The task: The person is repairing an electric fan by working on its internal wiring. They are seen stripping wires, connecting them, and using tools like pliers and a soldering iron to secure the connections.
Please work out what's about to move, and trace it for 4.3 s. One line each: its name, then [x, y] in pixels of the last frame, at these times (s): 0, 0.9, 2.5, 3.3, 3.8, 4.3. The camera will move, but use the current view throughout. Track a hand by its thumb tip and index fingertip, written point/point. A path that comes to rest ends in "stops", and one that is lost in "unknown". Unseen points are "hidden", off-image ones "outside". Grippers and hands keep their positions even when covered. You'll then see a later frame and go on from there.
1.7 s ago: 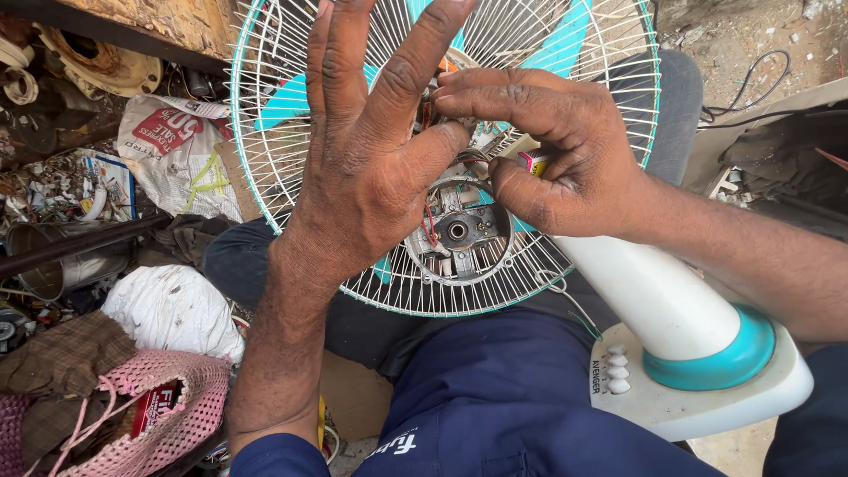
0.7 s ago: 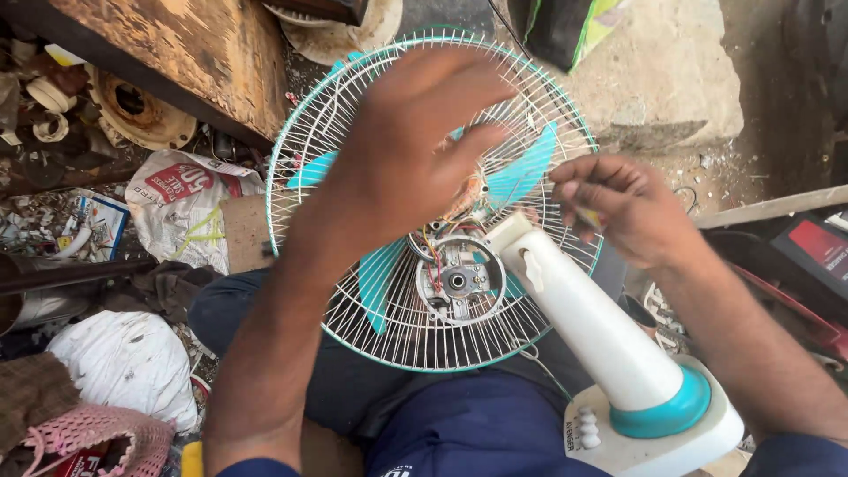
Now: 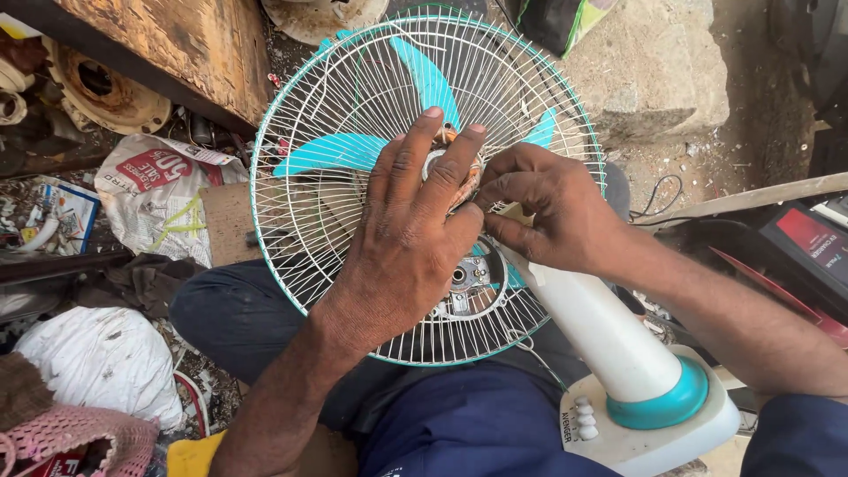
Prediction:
orange-handled scissors: hidden hidden hidden hidden [566, 164] [584, 186]
red and yellow matchbox: hidden [531, 192] hidden hidden hidden [508, 165]
right hand: [491, 225]/[480, 202] [498, 213]/[494, 207] [596, 136]/[590, 96] [613, 115]/[613, 55] [517, 174]/[504, 163] [625, 209]/[580, 129]

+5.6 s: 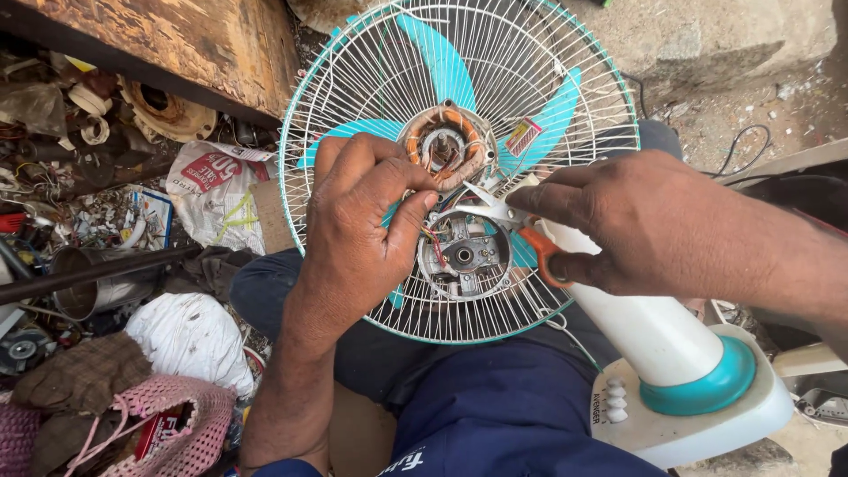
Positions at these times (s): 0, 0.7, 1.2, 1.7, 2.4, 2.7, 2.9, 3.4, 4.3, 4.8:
orange-handled scissors: [519, 225] [483, 219] [488, 218] [482, 217] [484, 203] [529, 189] [590, 165] [584, 156] [501, 132] [501, 132]
left hand: [432, 194]/[428, 183] [422, 195]/[421, 180] [428, 199]/[435, 189] [428, 192]/[426, 190] [430, 190]/[424, 185] [319, 191]/[301, 182] [315, 207]/[293, 191] [335, 221]/[323, 194] [358, 231]/[342, 209] [364, 233]/[347, 211]
right hand: [560, 273]/[512, 198] [504, 255]/[474, 200] [498, 240]/[473, 191] [501, 244]/[451, 189] [507, 228]/[462, 180] [559, 224]/[516, 162] [618, 204]/[581, 138] [603, 193]/[594, 144] [498, 196]/[510, 167] [510, 184]/[507, 166]

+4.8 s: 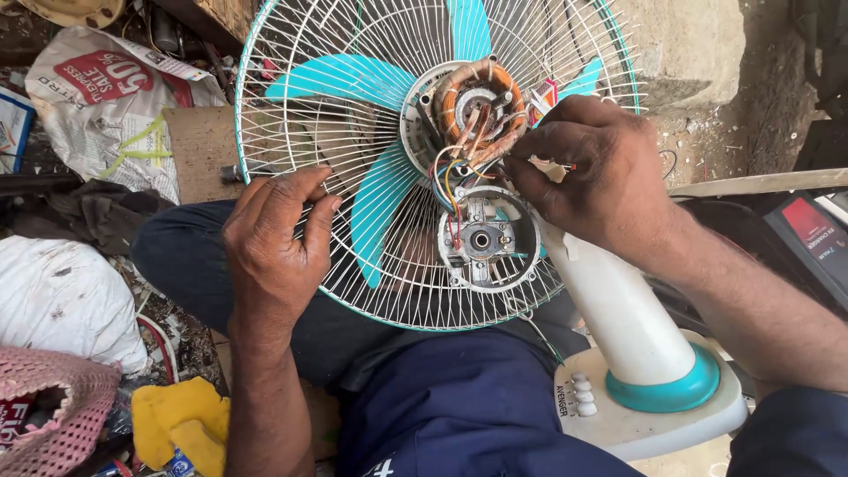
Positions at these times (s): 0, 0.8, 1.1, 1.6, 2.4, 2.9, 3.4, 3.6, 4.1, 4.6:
left hand: [337, 198]/[324, 170] [337, 201]/[325, 174] [340, 203]/[327, 175] [338, 198]/[334, 173] [330, 195]/[321, 168] [144, 241]/[92, 230] outside outside outside outside
right hand: [516, 171]/[519, 151] [495, 175]/[498, 156] [499, 174]/[502, 154] [523, 170]/[520, 154] [527, 121]/[517, 103] [528, 113]/[526, 97] [523, 104]/[536, 93] [532, 107]/[538, 93] [565, 109]/[570, 102] [576, 101]/[580, 93]

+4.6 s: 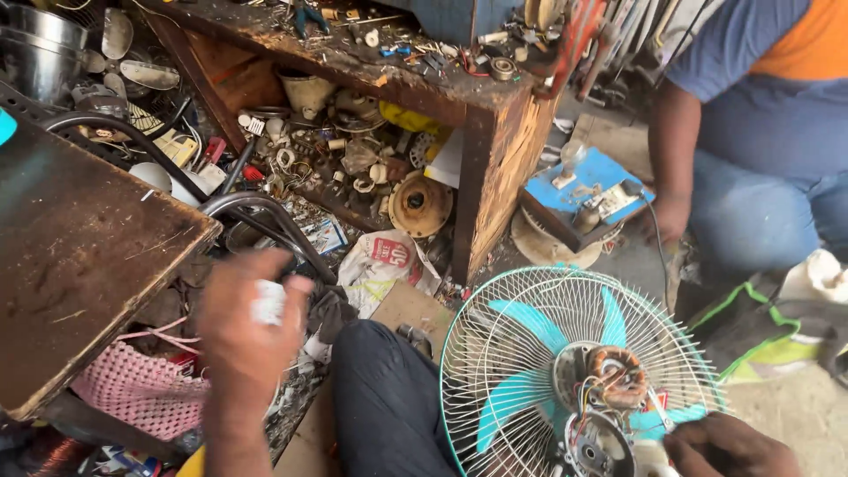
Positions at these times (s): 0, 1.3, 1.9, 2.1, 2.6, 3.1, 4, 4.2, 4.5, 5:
red and yellow matchbox: [657, 401] [657, 401] [657, 401] [657, 401] hidden hidden [646, 457] [623, 450] [611, 457] [617, 437]
left hand: [297, 278]/[272, 256] [431, 388]/[431, 374] [462, 381]/[458, 352] [405, 339]/[336, 301] [359, 346]/[243, 381] [366, 329]/[276, 324] outside/[626, 460] [605, 471]/[617, 454] [596, 476]/[600, 450] [607, 459]/[613, 430]
right hand: [677, 441]/[682, 438] [617, 441]/[620, 448] [701, 421]/[711, 407] [681, 420]/[699, 368] [659, 416]/[663, 389] [662, 405]/[664, 390] [662, 458]/[640, 435] [656, 470]/[631, 442] [635, 458]/[612, 442] [637, 445]/[629, 429]

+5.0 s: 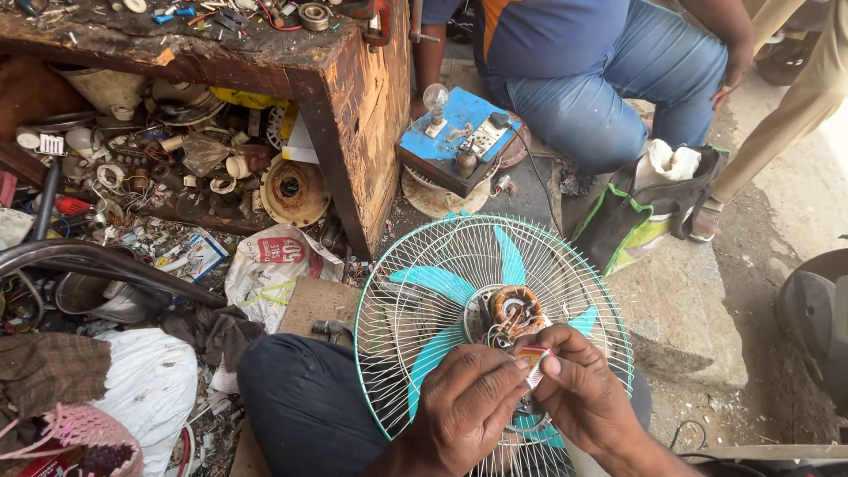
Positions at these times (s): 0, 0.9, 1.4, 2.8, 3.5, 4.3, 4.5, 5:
red and yellow matchbox: [530, 364] [519, 365] [507, 404] [535, 348] [547, 315] [495, 319] [492, 321] [487, 324]
wooden matchstick: hidden hidden hidden hidden [511, 359] [495, 357] [494, 356] hidden
left hand: [526, 387]/[523, 362] [492, 392]/[493, 370] [503, 447]/[505, 435] [521, 342]/[520, 332] [496, 366]/[498, 356] [490, 359]/[486, 353] stops
right hand: [551, 360]/[542, 348] [531, 377]/[522, 356] [522, 387]/[498, 376] [556, 381]/[538, 339] [557, 333]/[540, 313] [504, 330]/[482, 312] [503, 332]/[481, 314] [496, 337]/[476, 318]

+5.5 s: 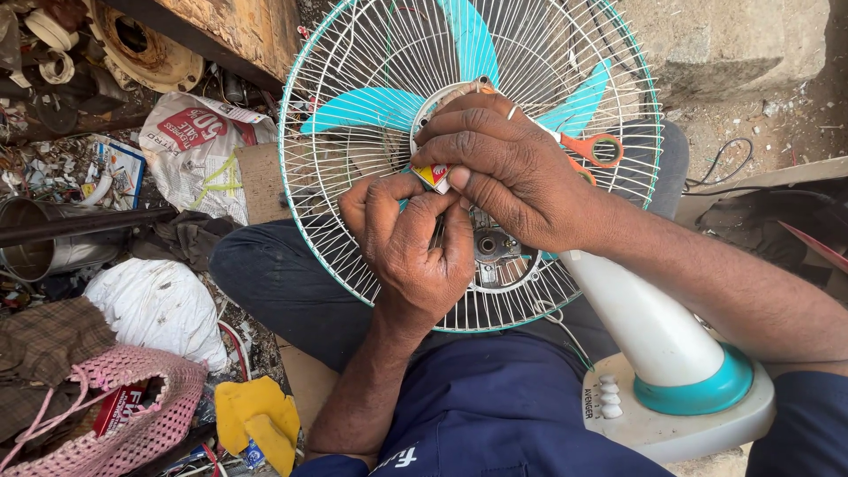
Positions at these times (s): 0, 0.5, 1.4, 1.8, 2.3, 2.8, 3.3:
red and yellow matchbox: [432, 175] [434, 176] [602, 128] [542, 196] [509, 229] [487, 196] [488, 228]
left hand: [464, 200]/[454, 196] [467, 201]/[458, 196] [195, 227]/[188, 228] [244, 135]/[230, 116] [497, 260]/[493, 212] [482, 217]/[470, 196] [474, 273]/[482, 254]
right hand: [457, 180]/[425, 161] [458, 179]/[427, 164] [632, 155]/[615, 90] [560, 225]/[533, 168] [521, 192]/[494, 166] [509, 189]/[513, 176] [509, 184]/[499, 198]

